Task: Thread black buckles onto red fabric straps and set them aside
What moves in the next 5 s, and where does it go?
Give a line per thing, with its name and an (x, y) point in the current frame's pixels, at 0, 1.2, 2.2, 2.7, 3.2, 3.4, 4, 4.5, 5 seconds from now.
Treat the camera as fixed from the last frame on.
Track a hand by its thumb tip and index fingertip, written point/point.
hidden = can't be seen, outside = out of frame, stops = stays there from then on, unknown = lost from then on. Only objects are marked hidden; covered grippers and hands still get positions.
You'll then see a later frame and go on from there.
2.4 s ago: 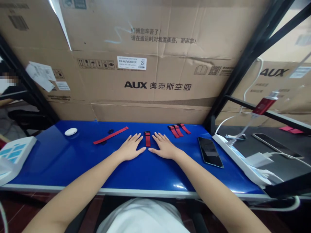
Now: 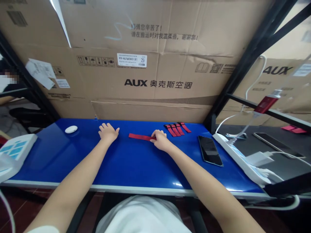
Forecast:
red fabric strap: (144, 137) (151, 137) (149, 139) (152, 138) (149, 142) (148, 141) stops
black plastic buckle: hidden (137, 133) (142, 139) hidden hidden hidden hidden hidden hidden
black plastic buckle: (103, 140) (103, 140) (103, 140) (103, 141) (137, 141) (141, 140) hidden hidden hidden
left hand: (117, 127)/(108, 125) (140, 135)/(138, 131) (146, 143)/(143, 137) (106, 141)/(100, 140) (140, 138)/(138, 135) (143, 139)/(143, 135) (145, 142)/(143, 137) (145, 142)/(146, 138) (146, 141)/(147, 138)
right hand: (152, 139)/(152, 137) (148, 135)/(147, 139) (144, 141)/(145, 140) (150, 134)/(151, 136) (148, 139)/(148, 141) (147, 138)/(148, 141) (147, 137)/(146, 134) (148, 141)/(150, 142) (147, 141)/(150, 143)

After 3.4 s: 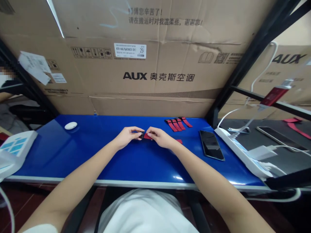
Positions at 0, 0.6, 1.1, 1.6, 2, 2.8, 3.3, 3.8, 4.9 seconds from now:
right hand: (148, 134)/(148, 137) (147, 133)/(147, 130) (148, 136)/(151, 138) (148, 137)/(151, 138) (153, 131)/(151, 128) (149, 132)/(147, 131) (147, 138)/(149, 143) (149, 136)/(150, 137) (148, 137)/(147, 130)

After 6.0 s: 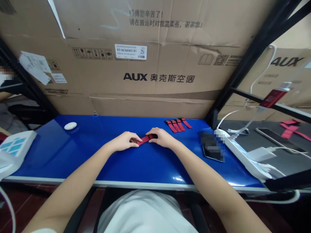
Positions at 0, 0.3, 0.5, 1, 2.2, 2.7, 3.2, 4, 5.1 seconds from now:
red fabric strap: (145, 139) (142, 134) (142, 132) (142, 132) (142, 132) (144, 140) (143, 142) (151, 132) (121, 131)
left hand: (140, 146)/(143, 142) (139, 141)/(139, 140) (144, 139)/(144, 139) (141, 140)/(137, 130) (141, 140)/(137, 130) (146, 144)/(144, 142) (149, 147)/(149, 143) (148, 142)/(148, 136) (127, 130)/(125, 131)
right hand: (149, 141)/(145, 135) (150, 137)/(150, 130) (147, 140)/(148, 131) (144, 140)/(148, 130) (145, 141)/(148, 130) (149, 139)/(148, 135) (147, 142)/(150, 141) (157, 132)/(158, 134) (164, 129)/(164, 127)

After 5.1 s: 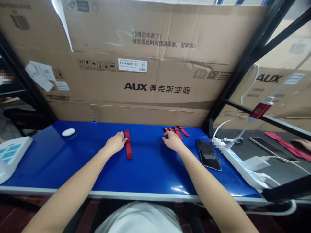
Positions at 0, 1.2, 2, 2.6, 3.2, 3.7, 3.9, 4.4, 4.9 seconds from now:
red fabric strap: (167, 132) (144, 147) (147, 148) (161, 135) (130, 144) (131, 136) stops
red fabric strap: (173, 131) (173, 131) (173, 131) (173, 130) (173, 130) (168, 136) (163, 141) (151, 142) (148, 145)
left hand: (127, 138)/(124, 138) (149, 152)/(149, 145) (148, 154)/(149, 147) (143, 151)/(141, 158) (134, 134)/(131, 138) (116, 132)/(115, 132) (118, 133)/(115, 134) (129, 133)/(127, 133) (150, 150)/(149, 144)
right hand: (163, 137)/(163, 135) (147, 150)/(149, 145) (150, 145)/(154, 148) (167, 125)/(167, 127) (167, 137)/(170, 133) (159, 141)/(158, 139) (169, 140)/(164, 132) (158, 145)/(157, 140) (150, 150)/(150, 145)

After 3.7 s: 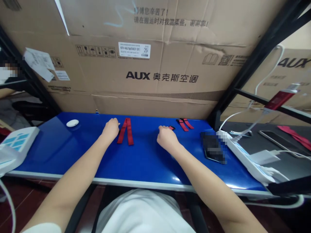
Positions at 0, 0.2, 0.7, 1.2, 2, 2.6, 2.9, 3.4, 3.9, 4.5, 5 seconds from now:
red fabric strap: (171, 128) (166, 133) (153, 134) (150, 136) (151, 137) (158, 126) (160, 125) (156, 139) (134, 132) stops
red fabric strap: (183, 125) (183, 125) (183, 125) (183, 125) (183, 125) (183, 125) (183, 125) (183, 125) (183, 125) (170, 128) (155, 131)
left hand: (118, 123)/(117, 124) (120, 124)/(117, 125) (131, 125)/(129, 124) (152, 142)/(151, 136) (153, 142)/(153, 135) (153, 137)/(154, 140) (149, 136)/(148, 142) (145, 129)/(142, 135) (135, 124)/(134, 127) (117, 125)/(115, 123) (137, 130)/(133, 124)
right hand: (162, 133)/(160, 131) (171, 132)/(167, 124) (160, 137)/(160, 132) (152, 141)/(152, 137) (155, 136)/(156, 138) (161, 123)/(160, 122) (167, 118)/(169, 117) (155, 125)/(156, 127) (165, 129)/(167, 125) (162, 132)/(160, 130) (162, 134)/(159, 132)

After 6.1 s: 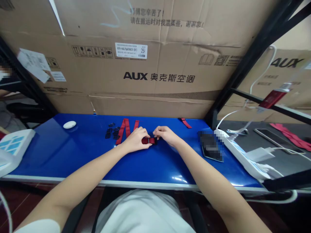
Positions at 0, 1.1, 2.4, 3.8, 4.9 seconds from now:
red fabric strap: (150, 140) (154, 127) hidden hidden hidden
red fabric strap: (185, 122) (185, 122) (183, 121) (149, 139) (157, 127)
left hand: (151, 144)/(151, 140) (153, 139)/(153, 141) (129, 126)/(123, 126) (152, 144)/(151, 139) (150, 137)/(150, 141)
right hand: (153, 133)/(154, 135) (155, 126)/(156, 127) (176, 126)/(182, 124) (151, 140)/(152, 137) (162, 123)/(161, 124)

